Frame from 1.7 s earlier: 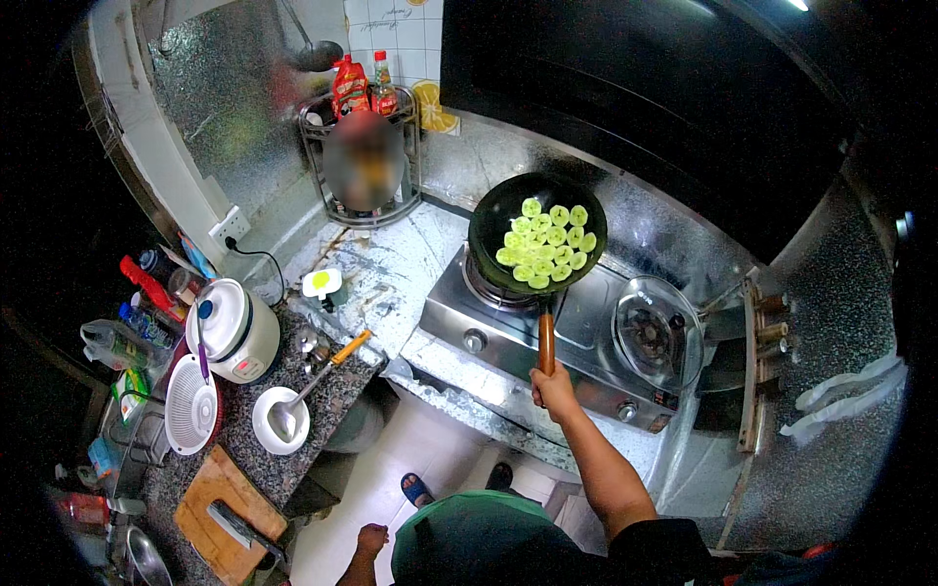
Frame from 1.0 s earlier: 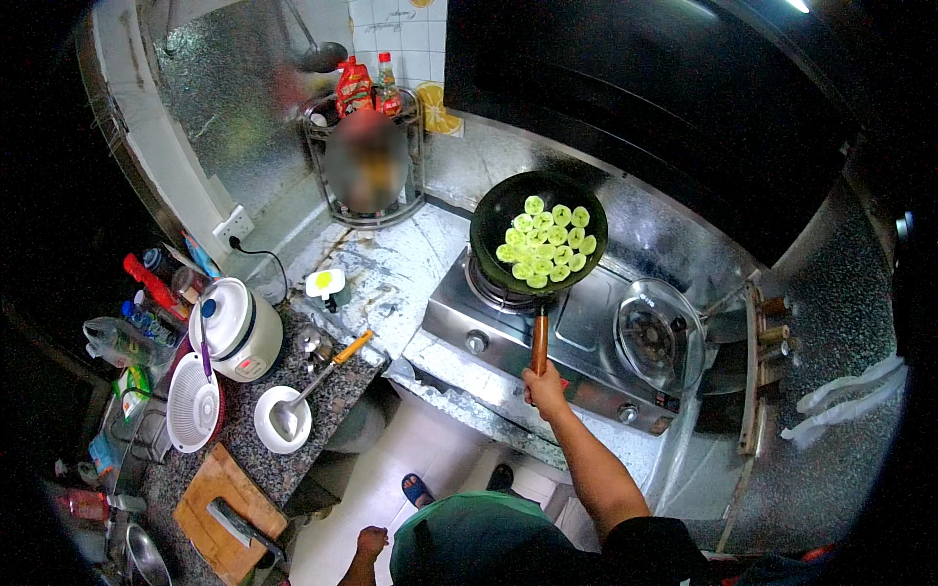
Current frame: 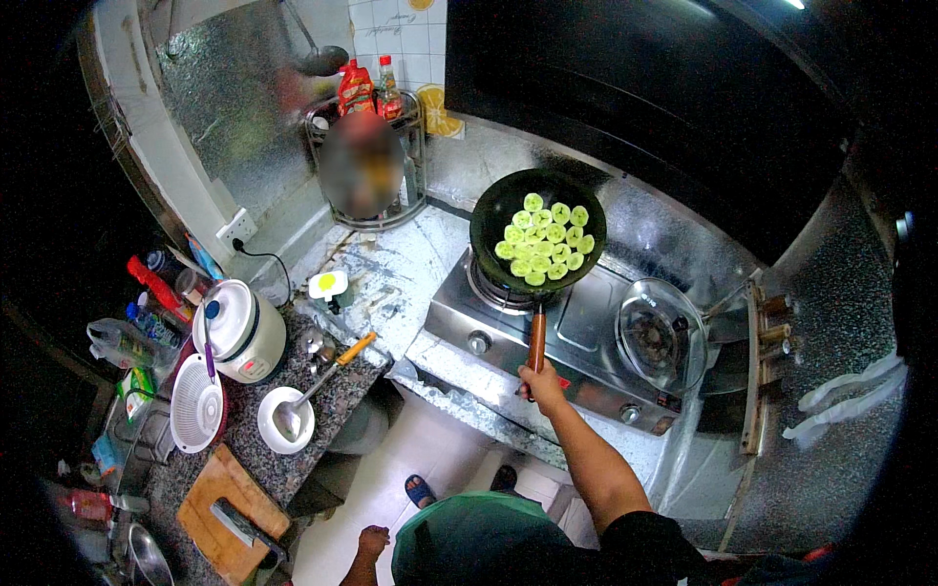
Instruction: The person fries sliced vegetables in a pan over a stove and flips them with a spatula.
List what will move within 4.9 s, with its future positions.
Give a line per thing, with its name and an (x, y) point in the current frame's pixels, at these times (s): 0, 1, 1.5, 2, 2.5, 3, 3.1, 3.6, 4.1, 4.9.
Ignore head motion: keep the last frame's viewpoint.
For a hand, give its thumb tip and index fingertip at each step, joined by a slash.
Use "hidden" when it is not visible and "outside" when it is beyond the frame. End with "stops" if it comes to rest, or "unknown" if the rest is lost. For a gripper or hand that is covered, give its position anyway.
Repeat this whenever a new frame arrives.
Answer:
black wok with wooden handle: (538, 231) (537, 234) (531, 235) (533, 235) (529, 235) (529, 234) (534, 233) (503, 227) stops
left hand: (382, 530)/(385, 535) (385, 525)/(382, 522) (386, 521)/(383, 524) (414, 505)/(405, 508) (568, 376)/(562, 384) (529, 369)/(521, 373) (524, 366)/(514, 370) (486, 369)/(479, 369) (485, 366)/(480, 367) (486, 364)/(478, 361)
right hand: (521, 370)/(528, 366) (573, 410)/(557, 412) (581, 382)/(569, 386) (555, 388)/(553, 396) (556, 467)/(561, 464) (577, 520)/(577, 521) (577, 514)/(577, 513) (558, 520)/(559, 519) (564, 526)/(567, 519) (559, 524)/(561, 525)

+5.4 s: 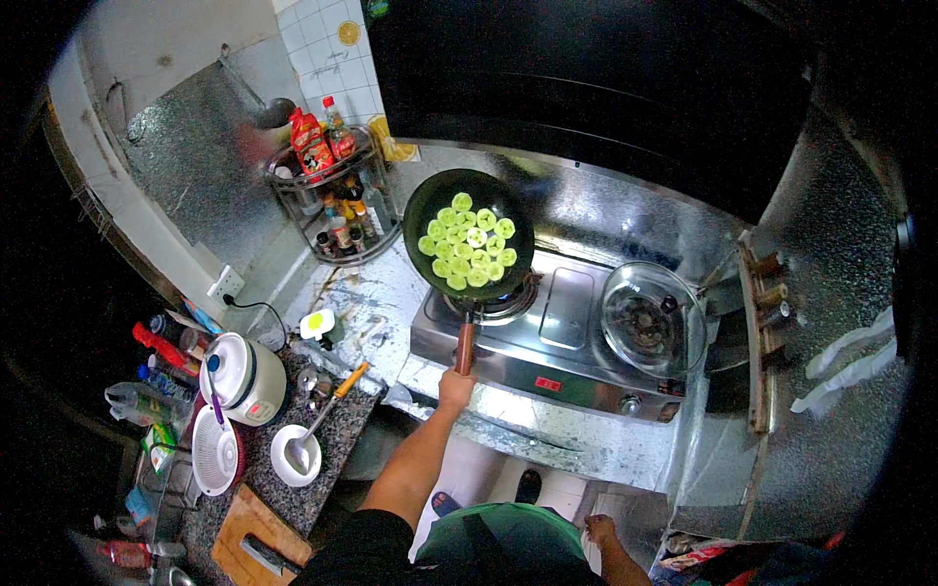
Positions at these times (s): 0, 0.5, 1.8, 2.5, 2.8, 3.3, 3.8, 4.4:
left hand: (474, 378)/(467, 375) (472, 377)/(466, 376) (497, 375)/(487, 376) (450, 392)/(462, 401) (442, 477)/(439, 488) (400, 535)/(398, 540) (410, 543)/(410, 547) (415, 546)/(408, 549)
right hand: (583, 523)/(585, 523) (582, 521)/(582, 522) (580, 519)/(579, 520) (579, 518)/(581, 515) (564, 498)/(569, 495) (454, 384)/(463, 386) (472, 381)/(483, 375) (477, 380)/(486, 379)

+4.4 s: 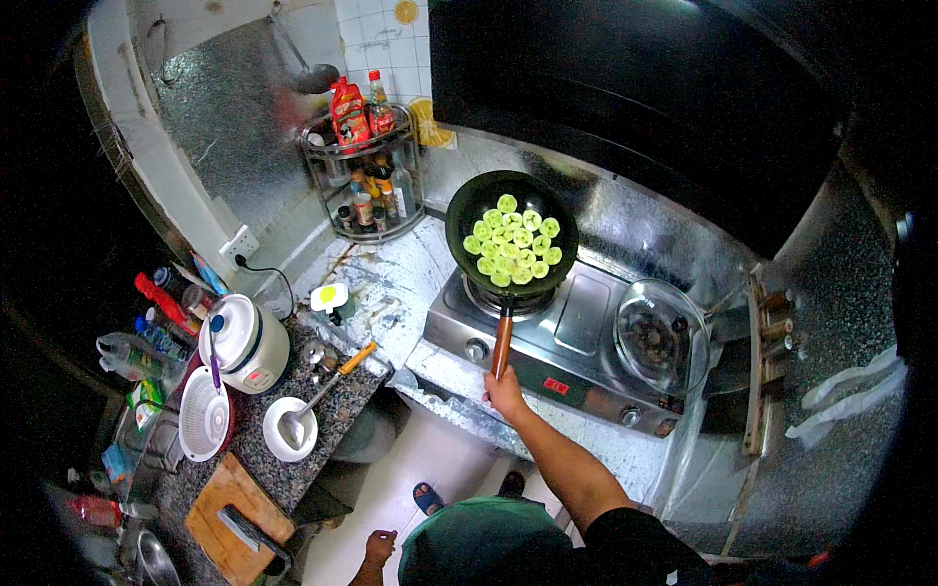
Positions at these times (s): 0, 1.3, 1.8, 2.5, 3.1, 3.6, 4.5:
left hand: (397, 533)/(390, 535) (391, 523)/(388, 527) (395, 525)/(388, 528) (394, 525)/(388, 529) (394, 524)/(388, 528) (395, 524)/(388, 527) (423, 472)/(420, 475)
right hand: (487, 373)/(496, 372) (512, 373)/(521, 373) (512, 374)/(523, 372) (513, 373)/(524, 372) (512, 372)/(521, 371) (514, 372)/(523, 373) (490, 380)/(498, 385)

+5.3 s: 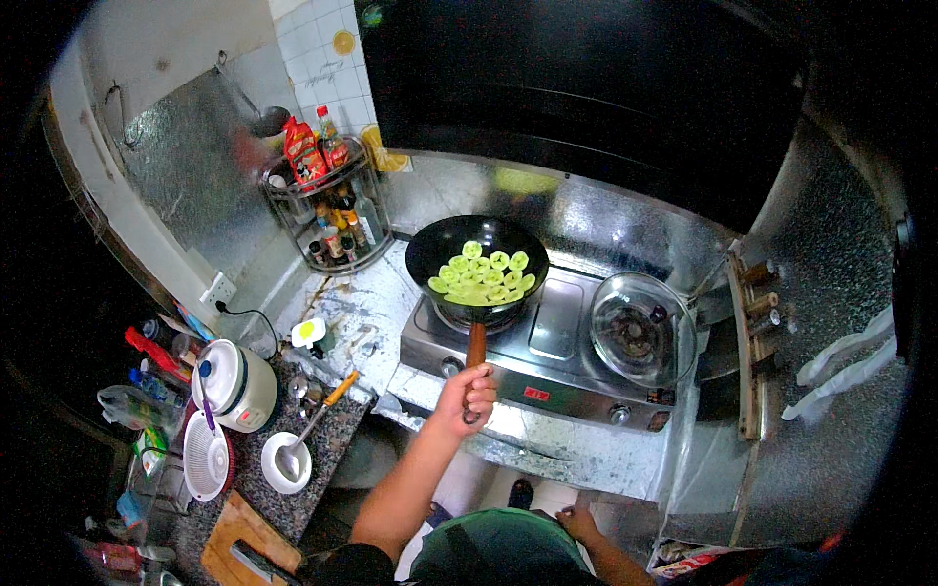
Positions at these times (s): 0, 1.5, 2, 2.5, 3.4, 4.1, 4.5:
black wok with wooden handle: (478, 264) (452, 253) (454, 253) (456, 253) (451, 254) stops
left hand: (482, 369)/(483, 373) (470, 388)/(462, 390) (474, 386)/(467, 393) (477, 387)/(467, 393) (474, 389)/(464, 392) stops

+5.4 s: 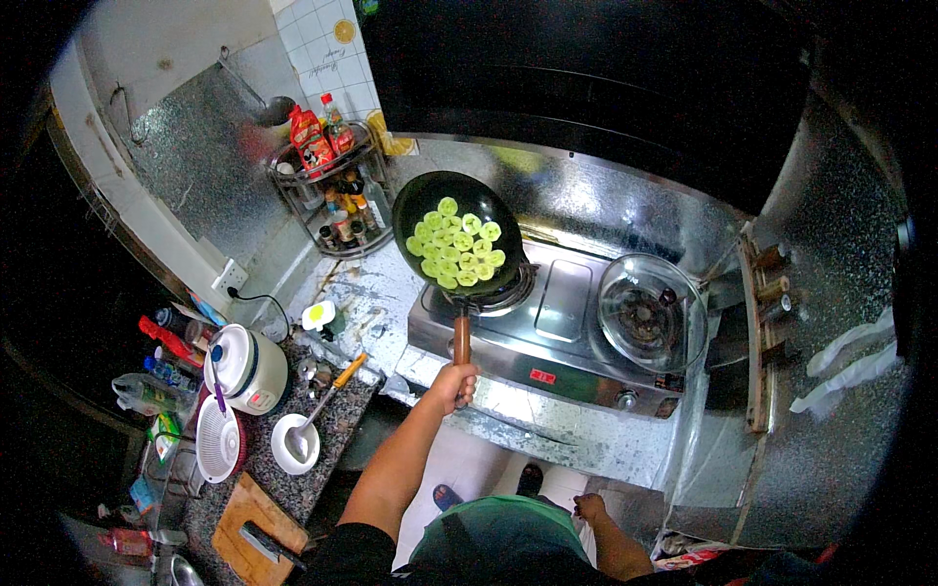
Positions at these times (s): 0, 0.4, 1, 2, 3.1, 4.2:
black wok with wooden handle: (457, 236) (459, 240) (464, 247) (472, 252) (465, 256) (470, 248)
left hand: (479, 368)/(468, 376) (486, 366)/(473, 376) (486, 359)/(473, 372) (483, 334)/(498, 362) (423, 550)/(413, 554) (406, 545)/(408, 544)
right hand: (572, 501)/(573, 508) (570, 501)/(572, 507) (565, 490)/(567, 496) (505, 385)/(484, 398) (513, 348)/(507, 350) (478, 345)/(474, 345)

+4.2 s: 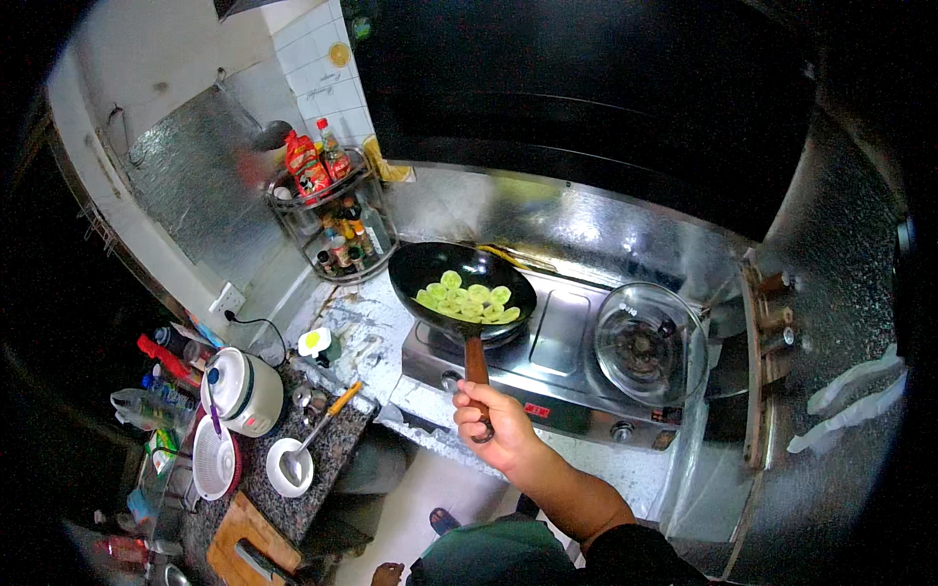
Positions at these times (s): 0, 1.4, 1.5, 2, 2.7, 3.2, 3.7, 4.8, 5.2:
black wok with wooden handle: (462, 287) (469, 284) (470, 284) (475, 276) (468, 284) (474, 258) (458, 285) (498, 264) (496, 266)
left hand: (400, 567)/(402, 566) (413, 560)/(409, 561) (414, 560)/(411, 561) (421, 562)/(416, 563) (415, 572)/(413, 565) (420, 566)/(416, 562) (418, 555)/(415, 555) stops
right hand: (468, 387)/(464, 386) (493, 405)/(497, 405) (495, 405)/(499, 404) (502, 401)/(508, 397) (516, 416)/(523, 415) (503, 396)/(511, 393) (513, 410)/(518, 411) (527, 397)/(535, 393) (525, 397)/(533, 391)

